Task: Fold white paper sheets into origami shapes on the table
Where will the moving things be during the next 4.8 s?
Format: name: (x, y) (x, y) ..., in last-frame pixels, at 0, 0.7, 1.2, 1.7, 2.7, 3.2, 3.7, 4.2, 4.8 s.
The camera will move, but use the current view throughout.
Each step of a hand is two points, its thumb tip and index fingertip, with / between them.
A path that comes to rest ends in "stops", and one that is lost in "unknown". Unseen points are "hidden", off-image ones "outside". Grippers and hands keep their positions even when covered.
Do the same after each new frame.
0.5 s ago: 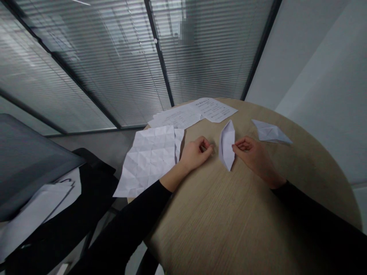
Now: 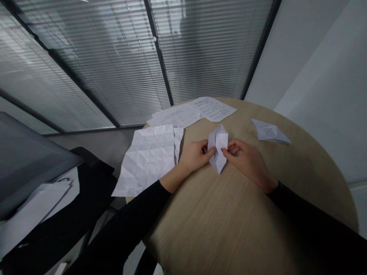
folded white origami paper: (219, 148) (223, 151) (222, 154) (224, 156) (224, 158) stops
left hand: (214, 149)/(209, 154) (208, 148)/(206, 148) (207, 151)/(211, 147) (215, 158)/(217, 157) (215, 162)/(220, 163) (216, 166)/(223, 168) (217, 161)/(218, 162) (212, 155)/(213, 154) (211, 154)/(213, 153)
right hand: (222, 150)/(226, 150) (232, 149)/(238, 150) (234, 151)/(224, 146) (234, 160)/(222, 150) (234, 163)/(224, 163) (228, 162)/(228, 163) (229, 161)/(230, 162) (233, 159)/(223, 157) (228, 174)/(215, 159)

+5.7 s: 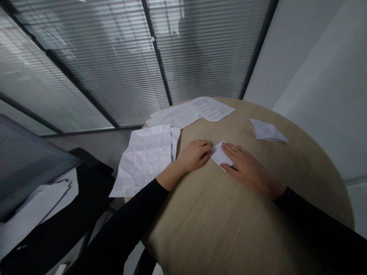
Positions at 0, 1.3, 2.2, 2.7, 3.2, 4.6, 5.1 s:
left hand: (211, 154)/(212, 154) (215, 158)/(212, 153) (218, 164)/(218, 150) (218, 164)/(219, 148) (219, 165)/(220, 149) (214, 157)/(216, 152) (214, 157)/(215, 158)
right hand: (222, 164)/(218, 145) (230, 157)/(223, 149) (225, 162)/(222, 147) (226, 162)/(221, 146) (227, 160)/(222, 146) (225, 166)/(220, 157) (223, 173)/(218, 164)

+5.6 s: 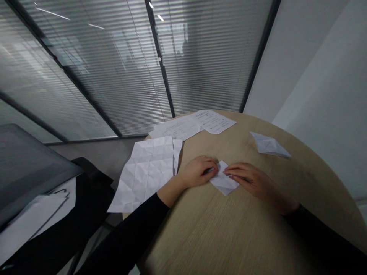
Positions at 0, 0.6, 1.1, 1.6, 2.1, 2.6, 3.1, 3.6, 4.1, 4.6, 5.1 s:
left hand: (217, 171)/(217, 174) (218, 172)/(216, 171) (217, 173)/(219, 169) (213, 169)/(218, 170) (213, 170)/(218, 170) (219, 176)/(219, 169) (219, 174)/(220, 168) (219, 174)/(221, 165) stops
right hand: (231, 176)/(222, 173) (233, 171)/(228, 160) (233, 172)/(222, 165) (238, 175)/(221, 166) (244, 176)/(224, 167) (237, 174)/(224, 167) (231, 172)/(222, 167) stops

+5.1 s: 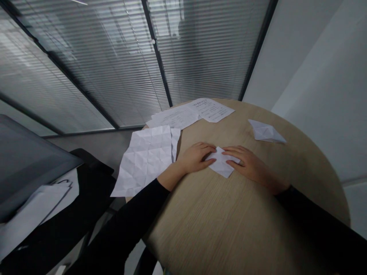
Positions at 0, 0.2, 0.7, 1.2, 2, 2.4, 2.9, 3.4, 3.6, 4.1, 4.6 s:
folded white origami paper: (222, 162) (223, 162) (222, 162) (222, 164) (223, 155) (223, 151) (221, 157) (223, 159) (224, 161) (223, 165) (223, 166)
left hand: (216, 161)/(218, 153) (216, 160)/(218, 153) (216, 161)/(218, 153) (216, 161)/(219, 156) (213, 154)/(214, 154) (214, 147)/(209, 150) (217, 162)/(212, 157) (212, 156)/(213, 149) (213, 157)/(213, 158) (216, 163)/(213, 162) (223, 178)/(214, 162)
right hand: (227, 161)/(220, 154) (227, 160)/(220, 154) (227, 160)/(219, 154) (227, 157)/(223, 157) (231, 157)/(226, 157) (231, 153)/(231, 158) (226, 160)/(226, 151) (230, 155)/(229, 156) (230, 155)/(228, 156) (231, 163)/(226, 164) (223, 168)/(227, 162)

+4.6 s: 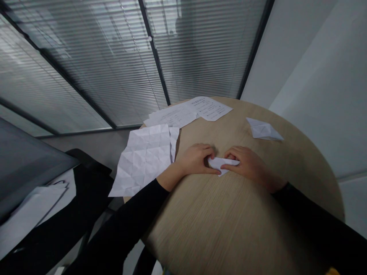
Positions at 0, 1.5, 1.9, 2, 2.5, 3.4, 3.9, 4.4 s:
folded white origami paper: (222, 164) (220, 156) (218, 157) (218, 155) (220, 154) (219, 156) (220, 157) (221, 160)
left hand: (222, 176)/(213, 160) (219, 155)/(211, 158) (214, 153)/(209, 160) (212, 153)/(210, 158) (214, 155)/(210, 158) (217, 154)/(207, 160) (211, 155)/(206, 159) (211, 160)/(216, 158)
right hand: (221, 167)/(226, 160) (223, 163)/(215, 155) (221, 167)/(214, 158) (222, 167)/(215, 160) (223, 154)/(226, 148) (223, 153)/(227, 155) (227, 153)/(224, 151) (229, 159)/(220, 156)

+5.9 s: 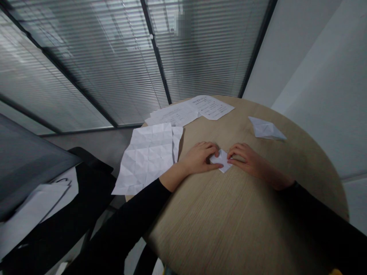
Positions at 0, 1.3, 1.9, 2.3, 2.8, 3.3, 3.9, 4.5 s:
folded white origami paper: (222, 160) (224, 158) (224, 161) (223, 157) (222, 166) (221, 168) (220, 169) (224, 165)
left hand: (222, 167)/(218, 159) (221, 165)/(220, 150) (220, 163)/(222, 151) (217, 159)/(220, 150) (223, 157)/(223, 153) (222, 156)/(219, 158) (220, 158)/(218, 159) (225, 156)/(220, 155)
right hand: (227, 161)/(228, 160) (224, 160)/(225, 151) (222, 162)/(223, 150) (225, 156)/(229, 152) (223, 157)/(223, 161) (221, 156)/(225, 163) (220, 157)/(225, 164) (224, 154)/(226, 159)

